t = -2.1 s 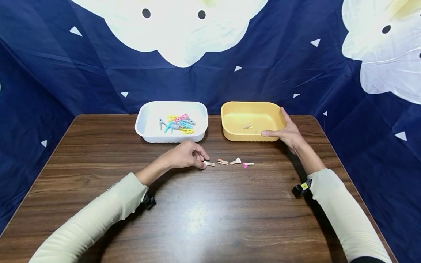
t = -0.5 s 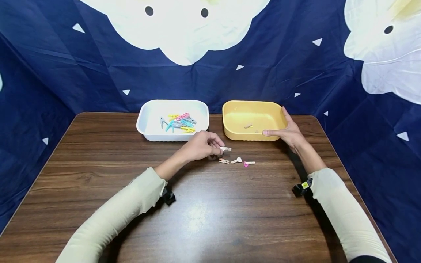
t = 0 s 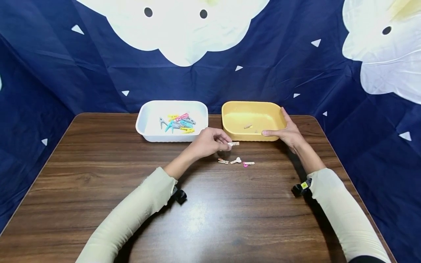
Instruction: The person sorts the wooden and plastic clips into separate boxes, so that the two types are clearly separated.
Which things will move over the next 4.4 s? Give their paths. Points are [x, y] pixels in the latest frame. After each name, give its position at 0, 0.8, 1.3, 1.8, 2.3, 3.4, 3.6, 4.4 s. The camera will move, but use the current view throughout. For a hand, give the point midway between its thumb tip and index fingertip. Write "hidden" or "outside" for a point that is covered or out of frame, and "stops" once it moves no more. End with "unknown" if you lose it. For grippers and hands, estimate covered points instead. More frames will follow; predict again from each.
wooden clip with pale decoration: [234, 144] [248, 130] [254, 122] [257, 118] [261, 113] [259, 123] stops
left hand: [226, 146] [241, 132] [248, 124] [250, 120] [254, 115] [255, 115] [258, 119] [256, 126]

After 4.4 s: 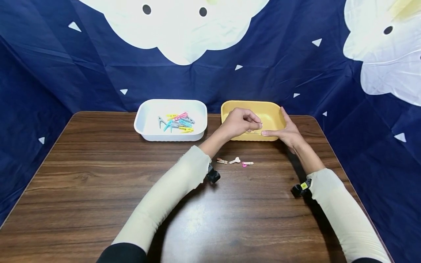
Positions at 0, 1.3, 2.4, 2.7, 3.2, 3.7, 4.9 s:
left hand: [256, 125] [248, 145] [228, 152] [224, 154] [217, 160] [214, 163] [216, 159]

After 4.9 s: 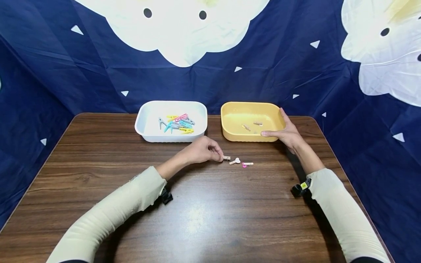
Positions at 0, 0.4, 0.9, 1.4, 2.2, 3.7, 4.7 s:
wooden clip with orange decoration: [225, 157] [232, 151] [242, 146] [252, 135] [256, 119] [266, 125] [266, 125]
left hand: [216, 159] [224, 153] [234, 148] [244, 137] [251, 122] [257, 115] [261, 132]

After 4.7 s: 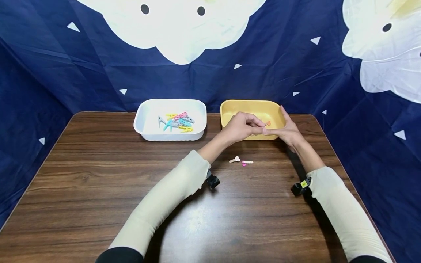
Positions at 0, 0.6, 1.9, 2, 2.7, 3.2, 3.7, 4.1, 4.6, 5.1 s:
wooden clip with white heart: [235, 160] [235, 160] [235, 160] [235, 160] [235, 160] [235, 160] [236, 159] [238, 154] [247, 148] [254, 139]
left hand: [260, 130] [256, 139] [237, 155] [235, 156] [226, 162] [227, 165] [227, 162] [230, 158] [238, 151] [245, 142]

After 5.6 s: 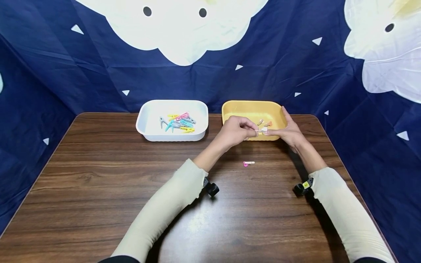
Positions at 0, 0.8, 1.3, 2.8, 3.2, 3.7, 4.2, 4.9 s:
wooden clip with white heart: [262, 130] hidden hidden [243, 130] stops
left hand: [253, 133] [255, 120] [256, 120] [247, 153] [243, 161] [242, 166] [241, 165] [245, 161]

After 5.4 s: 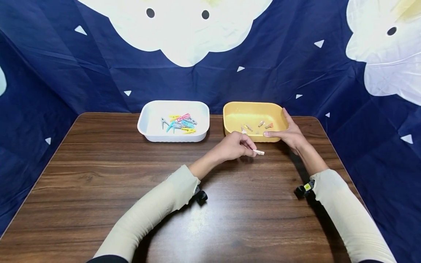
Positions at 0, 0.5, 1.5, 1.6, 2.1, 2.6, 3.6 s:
wooden clip with pink heart: [259, 152] [261, 138] [263, 115] [262, 114] [258, 109] [252, 127] [252, 127]
left hand: [251, 154] [253, 140] [255, 115] [255, 114] [251, 110] [253, 114] [253, 119]

